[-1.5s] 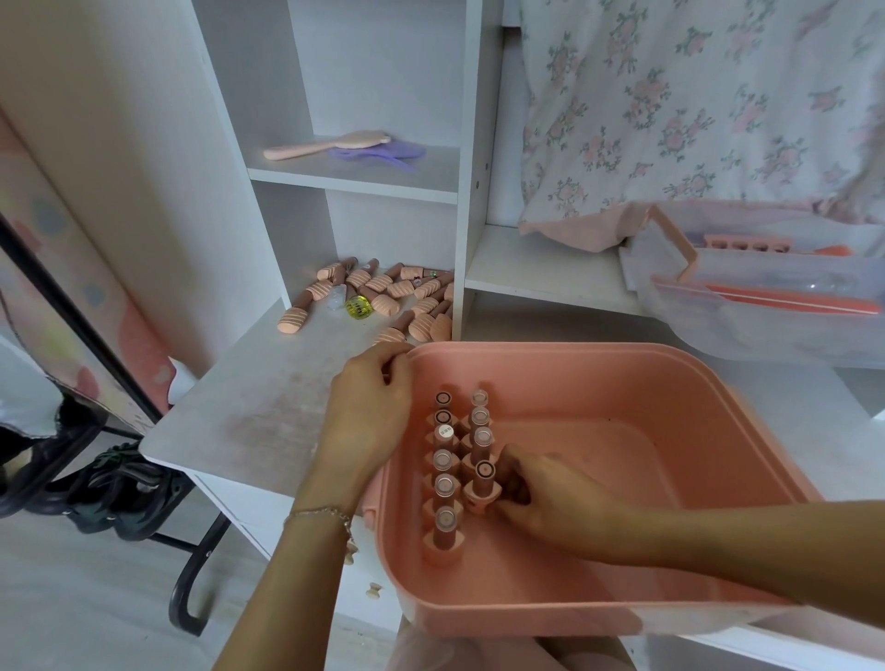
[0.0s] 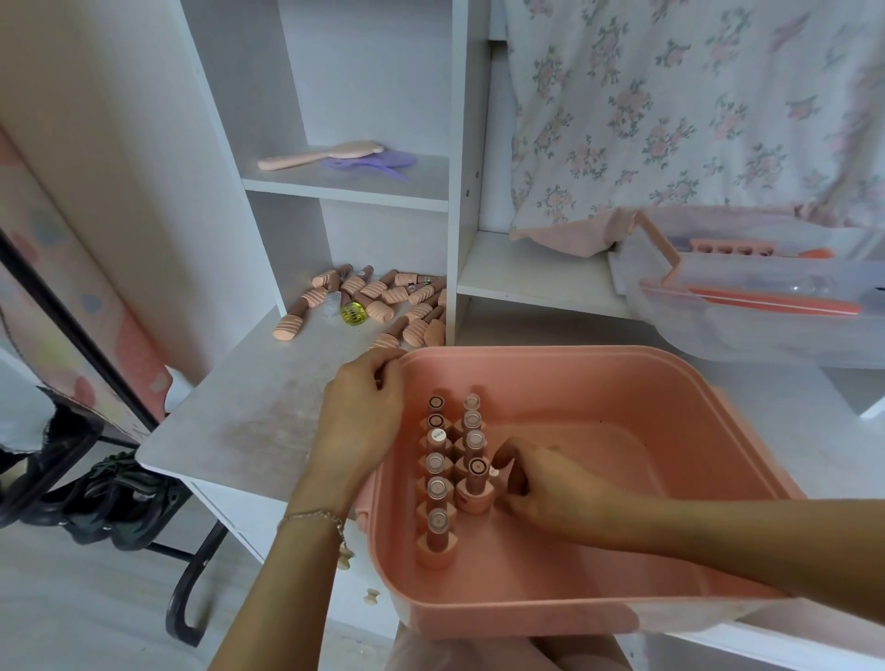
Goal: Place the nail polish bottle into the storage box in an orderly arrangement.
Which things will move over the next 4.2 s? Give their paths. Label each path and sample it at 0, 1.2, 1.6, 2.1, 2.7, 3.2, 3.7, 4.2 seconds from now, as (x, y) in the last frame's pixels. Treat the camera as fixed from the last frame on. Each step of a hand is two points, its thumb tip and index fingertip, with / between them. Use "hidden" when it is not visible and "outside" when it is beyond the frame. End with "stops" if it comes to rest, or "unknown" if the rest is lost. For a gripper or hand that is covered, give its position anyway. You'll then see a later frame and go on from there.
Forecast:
pink nail polish bottle with white-topped cap: (390, 336) (390, 336) (390, 336) (390, 336) (390, 336) (372, 337) (322, 261) (444, 269)
ribbed pink nail polish bottle: (290, 322) (290, 322) (290, 322) (290, 322) (282, 312) (291, 309) (263, 293) (329, 295)
left hand: (391, 356)/(418, 348) (387, 356)/(414, 345) (388, 356)/(417, 349) (400, 354)/(426, 358) (287, 334)/(280, 322) (286, 317)/(281, 320) (268, 315)/(278, 298) (357, 295)/(364, 291)
right hand: (491, 489)/(485, 457) (487, 491)/(490, 485) (489, 494)/(495, 483) (441, 311)/(438, 326) (358, 334)/(348, 314) (372, 355)/(374, 339) (320, 265)/(314, 262) (438, 297)/(430, 271)

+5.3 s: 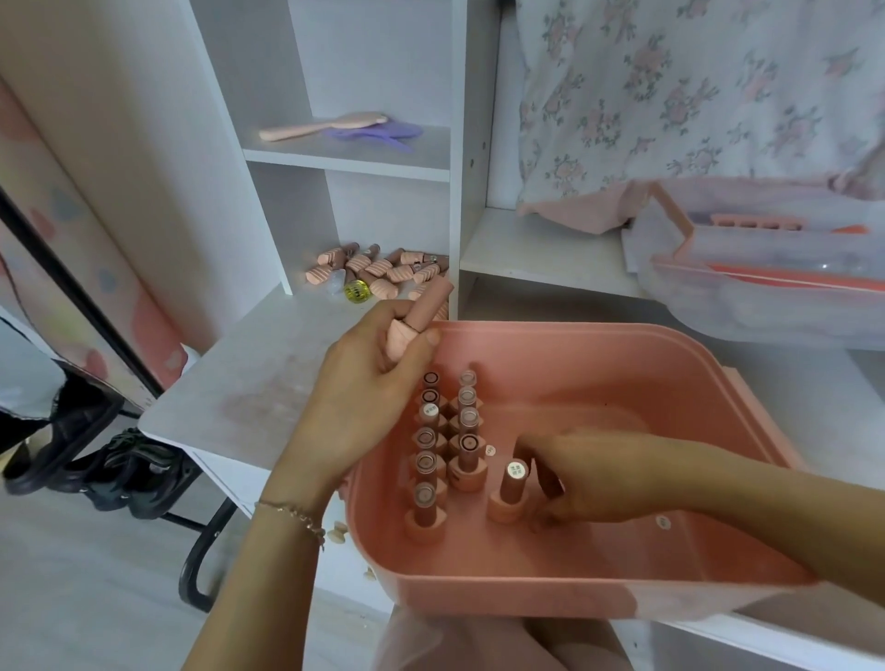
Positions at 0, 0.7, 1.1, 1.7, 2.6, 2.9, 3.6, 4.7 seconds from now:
pink nail polish bottle with white-topped cap: (510, 493) (483, 487) (473, 485) stops
ribbed pink nail polish bottle: (415, 322) (415, 326) (416, 324) (416, 326) (435, 357) (443, 361) (495, 533) (470, 515)
left hand: (434, 329)/(437, 317) (435, 330)/(437, 315) (435, 331)/(437, 318) (436, 330)/(438, 317) (473, 378)/(479, 335) (467, 379)/(492, 328) (388, 359)/(409, 346) (385, 358)/(405, 345)
right hand: (521, 520)/(517, 473) (487, 501)/(505, 494) (476, 500)/(494, 499) (475, 508)/(501, 502) (474, 331)/(465, 311) (479, 332)/(471, 327) (487, 525)/(471, 502) (467, 504)/(454, 489)

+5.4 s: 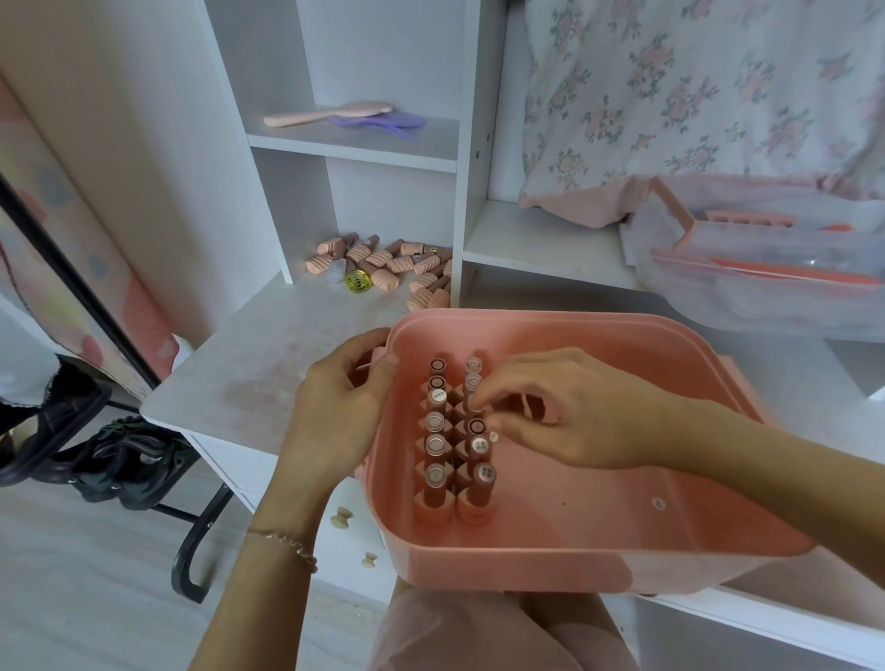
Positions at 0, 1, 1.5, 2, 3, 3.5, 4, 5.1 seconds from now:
yellow nail polish bottle: (357, 279) (357, 279) (350, 277) (328, 259) (516, 249) (513, 263) stops
pink nail polish bottle: (383, 279) (374, 269) (375, 266) (371, 211) (520, 383) stops
left hand: (398, 343)/(414, 327) (322, 275)/(319, 270) (353, 273)/(340, 284) (331, 269)/(323, 257) (525, 265)/(520, 236) (520, 280)/(516, 252) stops
right hand: (479, 415)/(462, 405) (365, 256)/(380, 267) (380, 275)/(382, 269) (352, 226)/(373, 210) (507, 395)/(517, 386) (510, 376)/(507, 360) stops

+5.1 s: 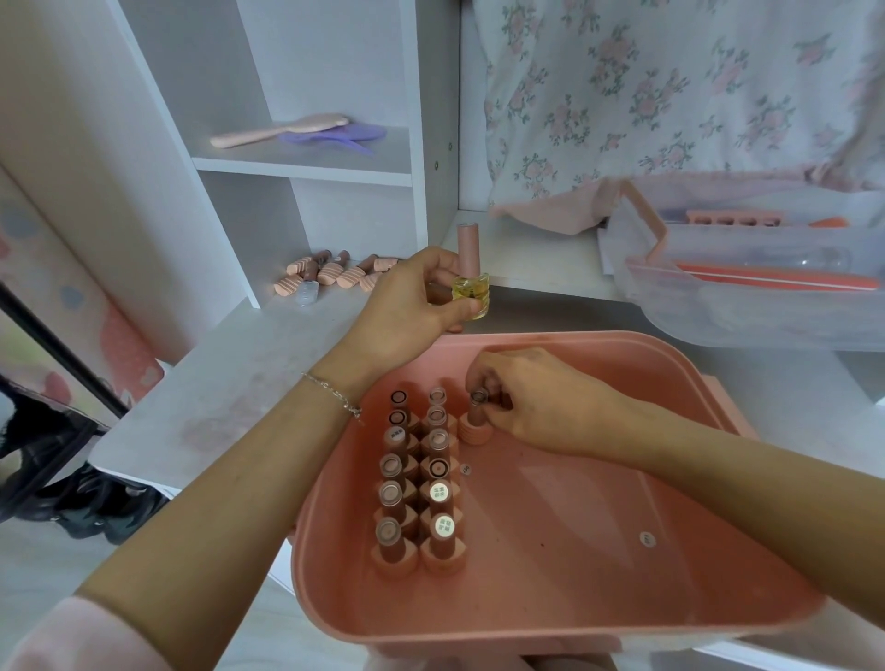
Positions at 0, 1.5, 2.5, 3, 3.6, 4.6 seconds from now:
yellow nail polish bottle: (470, 289) (505, 441) (481, 447) stops
pink nail polish bottle: (476, 419) (472, 406) (472, 406) (472, 406) (472, 406) (473, 397)
left hand: (478, 304)/(473, 276) (484, 333)/(481, 341) (485, 334)/(484, 339) (485, 335)/(486, 340) (469, 314)/(470, 328) (475, 313)/(470, 334)
right hand: (474, 401)/(468, 389) (507, 400)/(504, 387) (478, 419)/(468, 415) (473, 418)/(462, 415) (484, 381)/(455, 373) (485, 391)/(463, 396)

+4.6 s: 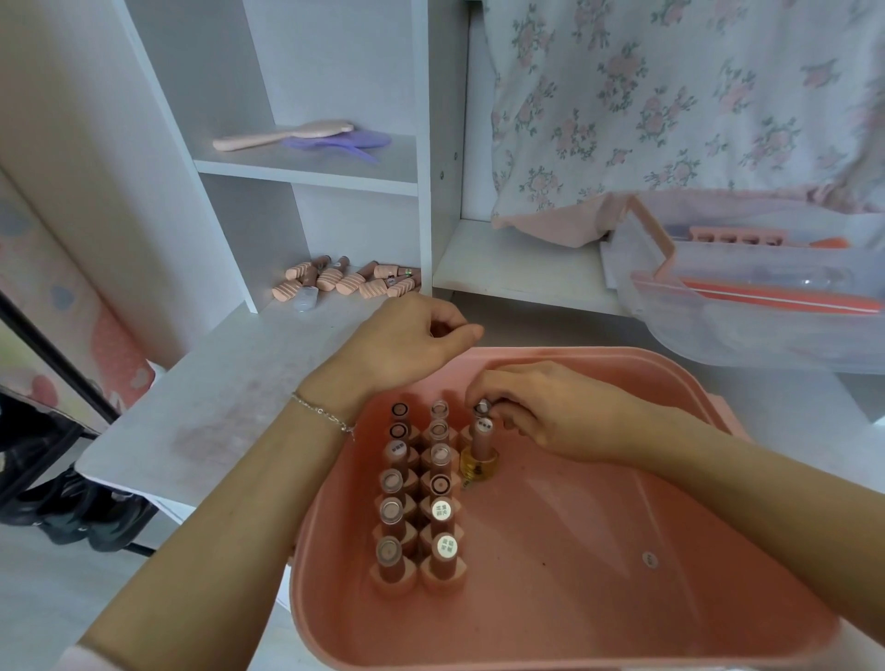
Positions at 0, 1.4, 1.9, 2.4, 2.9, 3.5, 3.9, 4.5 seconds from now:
ribbed pink nail polish bottle: hidden hidden hidden hidden hidden hidden (382, 322) (360, 313)
left hand: (480, 325)/(474, 346) (480, 320)/(472, 344) (480, 320)/(472, 344) (478, 321)/(470, 345) (478, 320)/(471, 343) (420, 250)/(429, 261) (276, 299)/(285, 304) (303, 340)/(311, 334)
right hand: (488, 405)/(465, 410) (480, 430)/(471, 435) (483, 404)/(463, 394) (505, 427)/(495, 441) (507, 428)/(493, 442) (461, 307)/(429, 297) (368, 316)/(350, 294) (351, 319)/(355, 304)

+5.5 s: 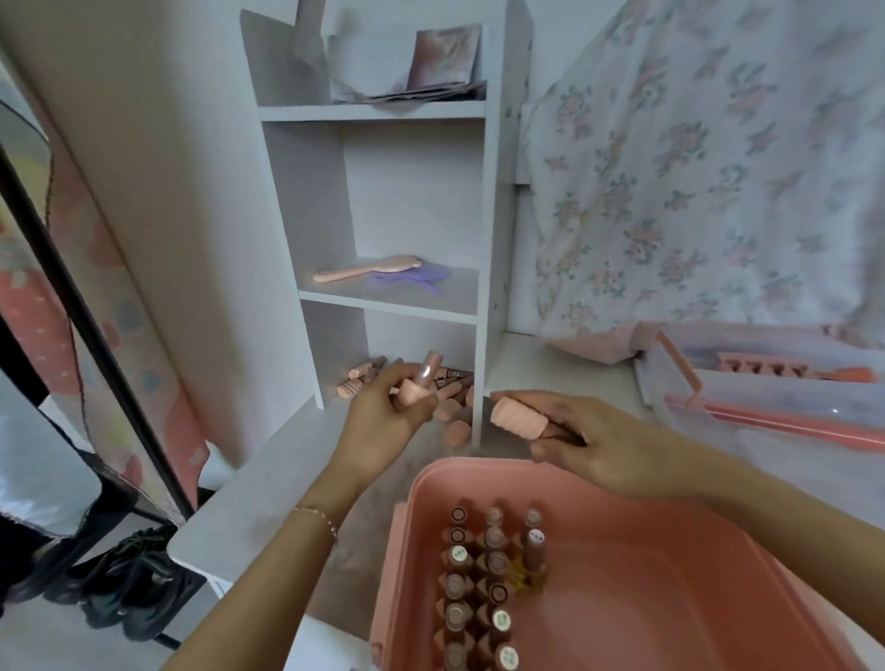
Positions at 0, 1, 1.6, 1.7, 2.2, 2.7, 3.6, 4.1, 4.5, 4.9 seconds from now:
ribbed pink nail polish bottle: (526, 421) (560, 604) (539, 593) stops
smooth pink nail polish bottle: (419, 383) (505, 414) (506, 413) (506, 415) (506, 415) (507, 417) (569, 459) (571, 641) (555, 635) (552, 632)
left hand: (436, 396)/(433, 372) (522, 427)/(513, 403) (523, 427)/(514, 403) (523, 427)/(514, 403) (523, 428)/(514, 405) (524, 429)/(517, 406) (557, 495)/(566, 425) (529, 460)/(528, 467) stops
right hand: (517, 442)/(481, 403) (561, 618)/(574, 602) (549, 600)/(557, 590) (547, 602)/(557, 589) (542, 602)/(553, 594) (548, 600)/(553, 588) (592, 417)/(595, 423) (560, 623)/(547, 600) (569, 666)/(559, 620) (551, 640)/(570, 627)

